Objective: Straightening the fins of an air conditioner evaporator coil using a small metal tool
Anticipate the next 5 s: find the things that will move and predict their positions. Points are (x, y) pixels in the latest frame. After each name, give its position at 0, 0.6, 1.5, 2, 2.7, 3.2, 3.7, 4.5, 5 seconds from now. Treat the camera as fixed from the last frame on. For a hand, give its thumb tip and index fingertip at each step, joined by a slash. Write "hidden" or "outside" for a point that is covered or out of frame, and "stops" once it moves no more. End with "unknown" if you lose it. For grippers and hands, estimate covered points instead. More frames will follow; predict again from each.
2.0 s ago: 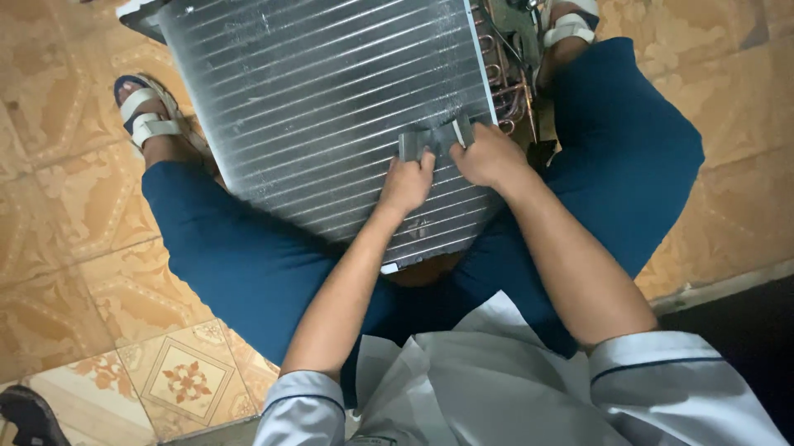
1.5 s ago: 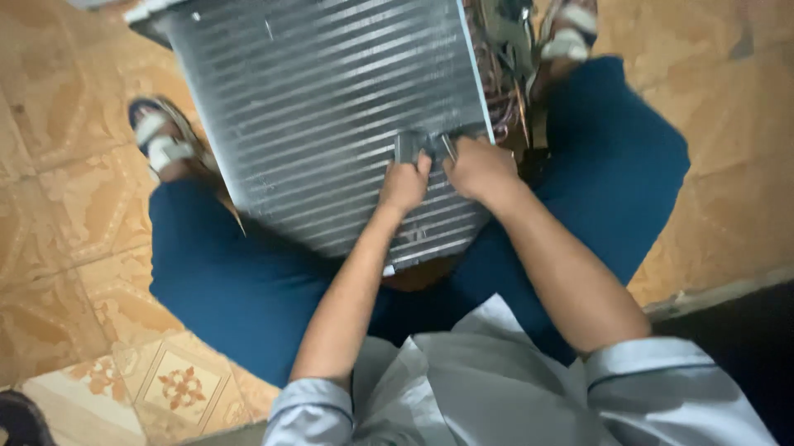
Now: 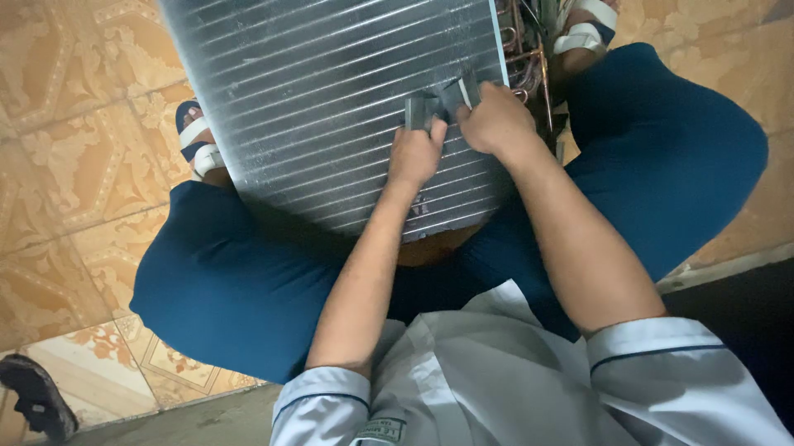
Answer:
left hand: (437, 123)/(438, 141) (437, 123)/(432, 128) (435, 124)/(428, 125) (435, 124)/(432, 133) (435, 123)/(431, 127) (434, 123)/(430, 132) (435, 124)/(428, 130) (437, 123)/(434, 137) (440, 121)/(435, 139)

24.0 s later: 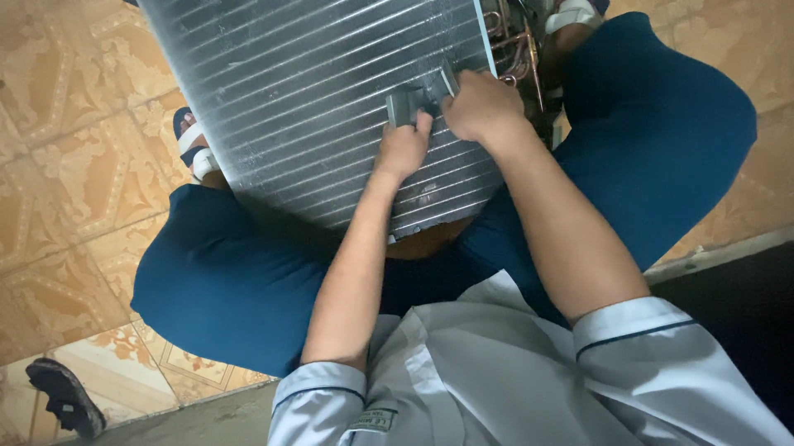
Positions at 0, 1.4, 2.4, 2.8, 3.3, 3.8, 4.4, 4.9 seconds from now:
right hand: (454, 98)/(464, 102) (449, 92)/(457, 91) (457, 98)/(462, 106) (453, 104)/(460, 103) (451, 108)/(468, 99) (445, 114)/(461, 105) (448, 113)/(454, 116) (458, 99)/(464, 90)

